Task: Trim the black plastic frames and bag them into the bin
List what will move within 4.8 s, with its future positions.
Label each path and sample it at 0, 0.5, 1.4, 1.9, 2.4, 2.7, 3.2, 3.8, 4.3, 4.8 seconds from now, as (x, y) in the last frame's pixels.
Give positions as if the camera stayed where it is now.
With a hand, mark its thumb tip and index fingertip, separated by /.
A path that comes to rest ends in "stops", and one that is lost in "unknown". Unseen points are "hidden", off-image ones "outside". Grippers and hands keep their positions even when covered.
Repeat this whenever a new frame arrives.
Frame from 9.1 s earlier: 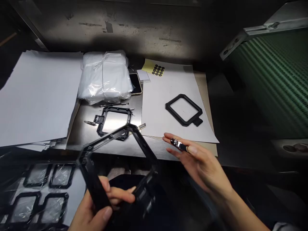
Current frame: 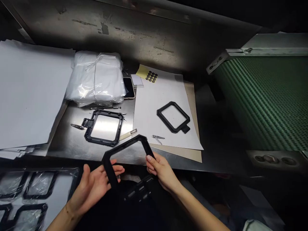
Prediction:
black plastic frame: (131, 167) (100, 179) (104, 173) (104, 174) (104, 173) (104, 173) (103, 173) stops
slim utility knife: (128, 134) (128, 134) (124, 140) (133, 141) (135, 136) (134, 137) (129, 144) (119, 152) (119, 153) (121, 152)
left hand: (93, 159)/(120, 161) (76, 184)/(86, 185) (88, 174)/(94, 175) (86, 173)/(95, 174) (85, 173)/(93, 173) (85, 172)/(93, 172) (85, 172)/(93, 172) (85, 171)/(92, 171) stops
right hand: (144, 155)/(142, 165) (121, 145)/(119, 137) (133, 144)/(129, 141) (141, 146)/(138, 143) (142, 140)/(140, 134) (141, 141)/(139, 136) (136, 146)/(133, 141) (134, 153)/(125, 150) (133, 155)/(128, 155) (138, 156)/(131, 156)

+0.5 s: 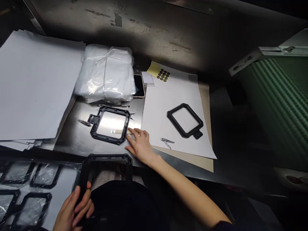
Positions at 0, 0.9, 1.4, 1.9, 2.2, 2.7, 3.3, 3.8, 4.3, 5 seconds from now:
black plastic frame: (106, 180) (109, 173) (109, 174) (109, 173) (108, 173) (108, 172) stops
slim utility knife: (123, 132) (133, 142) (142, 143) (144, 137) (143, 139) (138, 146) (127, 153) (127, 155) (129, 154) (131, 158)
left hand: (81, 183)/(91, 184) (93, 172)/(99, 174) (91, 171)/(100, 173) (90, 171)/(98, 172) (90, 170)/(98, 171) (90, 170)/(98, 170) (90, 169)/(97, 169) (91, 168)/(96, 171) stops
right hand: (128, 145)/(126, 137) (142, 146)/(137, 143) (150, 148)/(145, 145) (151, 142)/(148, 136) (149, 143)/(146, 138) (144, 149)/(140, 142) (142, 156)/(132, 151) (141, 159)/(135, 157) (146, 160)/(139, 159) (137, 160)/(138, 167)

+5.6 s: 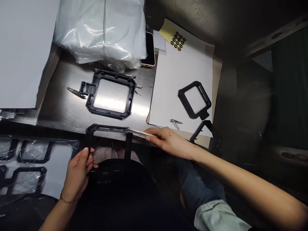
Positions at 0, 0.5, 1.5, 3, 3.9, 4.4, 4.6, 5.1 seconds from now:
black plastic frame: (109, 149) (109, 149) (108, 149) (108, 149) (62, 161) (25, 170) outside outside
clear plastic bag: hidden hidden hidden hidden (86, 5) outside outside outside
left hand: (89, 147)/(94, 150) (90, 147)/(94, 150) (90, 146)/(95, 150) (87, 147)/(94, 150) (13, 160)/(32, 164) outside/(12, 173) outside/(3, 160) outside
right hand: (146, 138)/(142, 140) (149, 139)/(147, 138) (152, 140)/(146, 141) (123, 134)/(122, 136) (77, 60)/(80, 57) outside outside/(1, 63) unknown

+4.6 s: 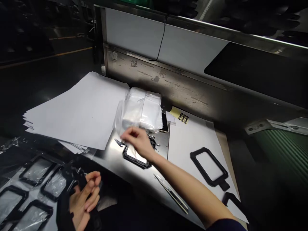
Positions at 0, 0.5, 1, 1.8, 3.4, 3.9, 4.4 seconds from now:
black plastic frame: (72, 196) outside outside outside outside outside (39, 221)
clear plastic bag: (124, 122) (92, 223) outside (89, 218) (88, 230) outside (38, 221)
left hand: (94, 181)/(96, 178) outside outside/(63, 219) outside/(64, 229) outside outside (61, 208)/(58, 207)
right hand: (121, 134)/(122, 139) (101, 203)/(111, 200) (73, 203)/(87, 195) outside unknown

